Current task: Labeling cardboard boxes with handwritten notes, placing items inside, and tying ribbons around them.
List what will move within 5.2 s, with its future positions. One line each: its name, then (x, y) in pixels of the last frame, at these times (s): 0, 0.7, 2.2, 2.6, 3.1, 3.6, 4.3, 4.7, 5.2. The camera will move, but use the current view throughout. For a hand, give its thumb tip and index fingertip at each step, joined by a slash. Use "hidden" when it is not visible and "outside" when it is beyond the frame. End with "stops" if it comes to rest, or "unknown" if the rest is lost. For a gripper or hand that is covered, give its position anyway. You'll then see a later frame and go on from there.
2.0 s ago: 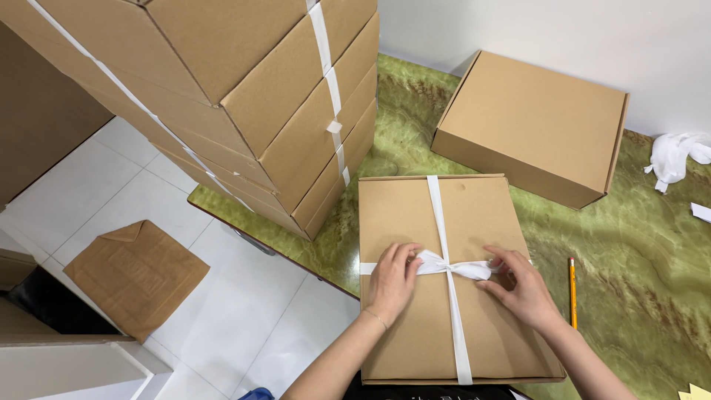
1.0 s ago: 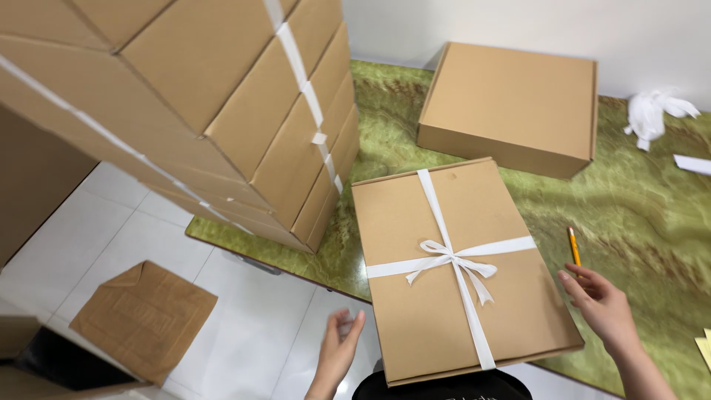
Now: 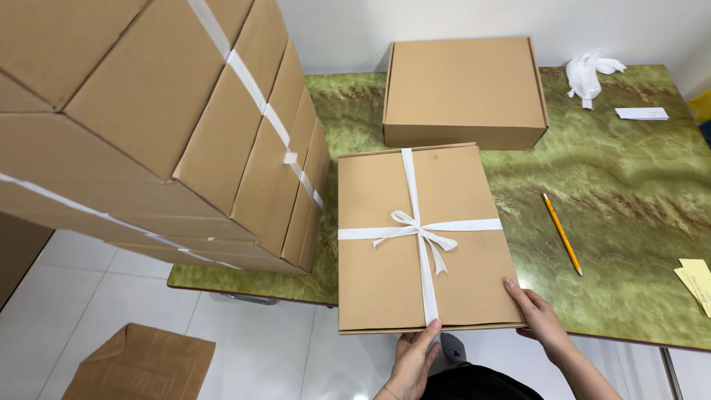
yellow handwritten note: (700, 283) (700, 283) (672, 194) (569, 196) (510, 258) (490, 277) (477, 280) (493, 289) (495, 300)
orange pencil: (562, 233) (562, 233) (562, 233) (562, 233) (542, 238) (614, 268) (563, 257) (573, 265) (556, 264)
left hand: (436, 322)/(428, 320) (449, 312)/(459, 339) (613, 243)/(606, 240) (502, 241)/(500, 235) (462, 283)/(460, 284) (450, 283)/(458, 288) (466, 306)/(447, 291) (469, 305)/(459, 298) (458, 303)/(429, 295)
right hand: (510, 282)/(504, 295) (531, 289)/(522, 297) (623, 232)/(618, 239) (586, 254)/(603, 265) (548, 261)/(559, 269) (548, 258)/(559, 264) (499, 250)/(502, 250) (506, 251)/(511, 250) (490, 255)/(499, 257)

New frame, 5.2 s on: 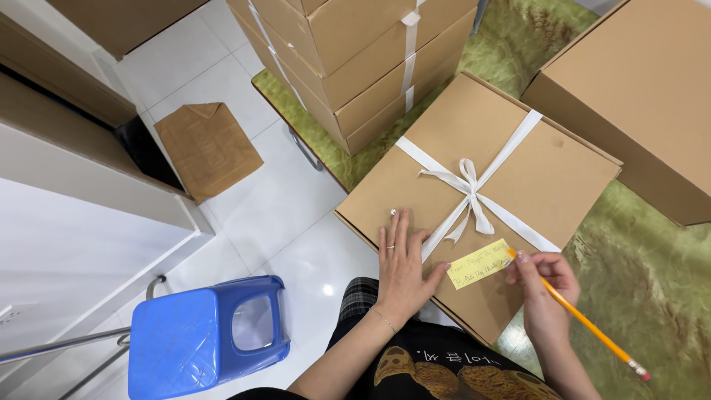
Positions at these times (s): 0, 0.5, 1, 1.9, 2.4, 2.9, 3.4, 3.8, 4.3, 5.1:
orange pencil: (577, 314) (534, 289) (533, 290) (540, 292) (543, 291) (550, 294) (551, 290) (556, 292) (558, 293) (560, 295)
right hand: (518, 255)/(526, 264) (471, 259)/(487, 283) (471, 258)/(480, 281) (483, 258)/(491, 284) (487, 256)/(495, 284) (495, 254)/(507, 283) (495, 252)/(508, 281) (499, 251)/(511, 281) (502, 253)/(515, 283) (510, 254)/(518, 282)

